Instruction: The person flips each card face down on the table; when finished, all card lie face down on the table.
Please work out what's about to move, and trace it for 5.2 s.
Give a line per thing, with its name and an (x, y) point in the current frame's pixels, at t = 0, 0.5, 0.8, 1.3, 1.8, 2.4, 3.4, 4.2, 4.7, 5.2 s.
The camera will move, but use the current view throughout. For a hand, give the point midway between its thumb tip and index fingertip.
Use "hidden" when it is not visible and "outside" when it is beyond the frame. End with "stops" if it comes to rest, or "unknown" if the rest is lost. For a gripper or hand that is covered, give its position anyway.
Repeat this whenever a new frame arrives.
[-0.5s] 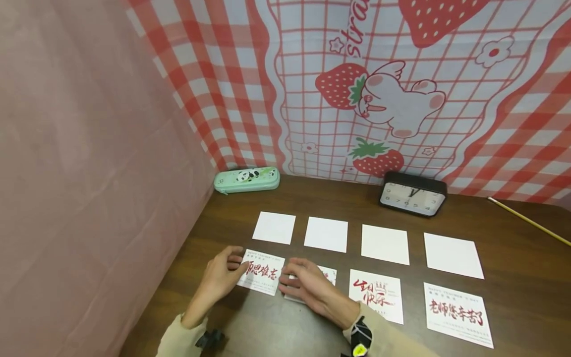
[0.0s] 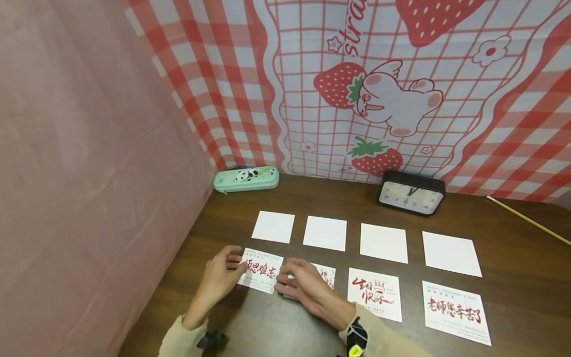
white card with red calligraphy 师恩难忘: (260, 271) (260, 271) (259, 270) (255, 269) (260, 260) (254, 258) (259, 266) (260, 270) stops
left hand: (245, 257) (246, 257) (248, 258) (257, 258) (260, 251) (241, 244) (248, 258) (250, 261) (253, 260) (287, 267)
right hand: (284, 264) (283, 265) (282, 264) (269, 265) (258, 260) (271, 258) (279, 262) (282, 265) (293, 262) (317, 267)

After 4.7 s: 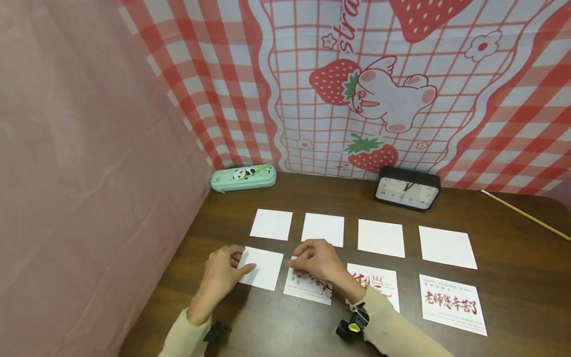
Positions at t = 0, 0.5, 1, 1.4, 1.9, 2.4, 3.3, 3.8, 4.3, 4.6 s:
left hand: (251, 259) (286, 265) (302, 268) (305, 270) (303, 267) (303, 268) (304, 270) (311, 277) (315, 271) (316, 269)
right hand: (291, 259) (316, 264) (334, 273) (337, 277) (337, 281) (335, 284) (335, 280) (338, 273) (330, 269) (321, 271)

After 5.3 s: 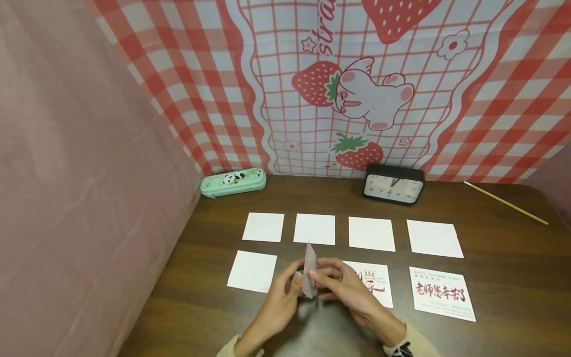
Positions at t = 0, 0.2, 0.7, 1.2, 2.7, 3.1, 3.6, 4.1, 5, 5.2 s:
left hand: (307, 263) (308, 264) (291, 264) (287, 269) (291, 269) (308, 269) (336, 272) (348, 275) stops
right hand: (313, 266) (317, 263) (332, 262) (330, 266) (330, 269) (344, 270) (367, 272) (385, 276) (391, 282) (391, 281)

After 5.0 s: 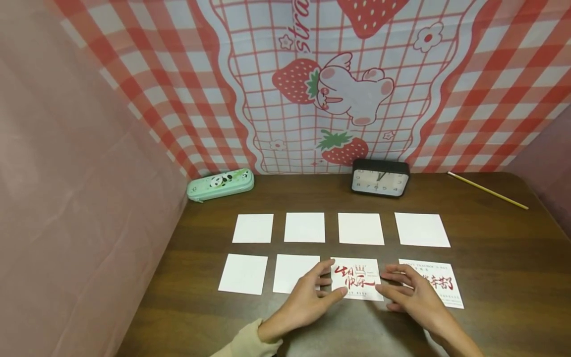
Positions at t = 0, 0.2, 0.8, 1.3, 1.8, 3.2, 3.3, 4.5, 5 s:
white birthday card with red calligraphy 生日快乐: (357, 279) (356, 279) (357, 277) (356, 277) (354, 278) (357, 267) (357, 266) (360, 276) (360, 277)
left hand: (340, 273) (340, 273) (341, 272) (342, 273) (350, 273) (339, 256) (338, 257) (340, 267) (341, 269)
right hand: (380, 276) (380, 275) (381, 271) (386, 266) (371, 266) (373, 262) (375, 262) (379, 270) (379, 270)

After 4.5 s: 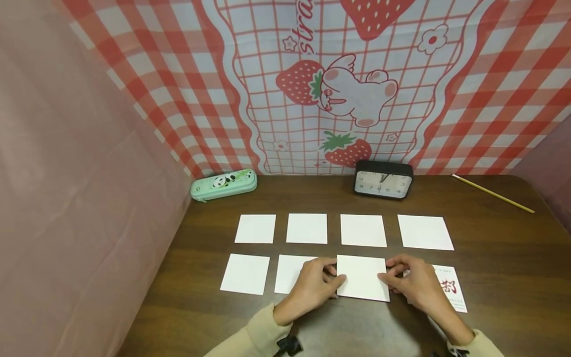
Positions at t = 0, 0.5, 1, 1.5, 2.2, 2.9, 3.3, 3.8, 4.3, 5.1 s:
white card with red calligraphy 老师您辛苦了: (434, 287) (434, 287) (434, 287) (434, 287) (434, 286) (433, 286) (435, 286) (432, 280) (424, 273) hidden
left hand: (342, 268) (343, 271) (367, 271) (404, 291) (416, 283) (417, 282) (420, 280) (425, 275) (424, 266) unknown
right hand: (382, 272) (381, 272) (402, 271) (436, 274) (458, 276) (460, 275) (464, 267) (440, 273) (424, 272) unknown

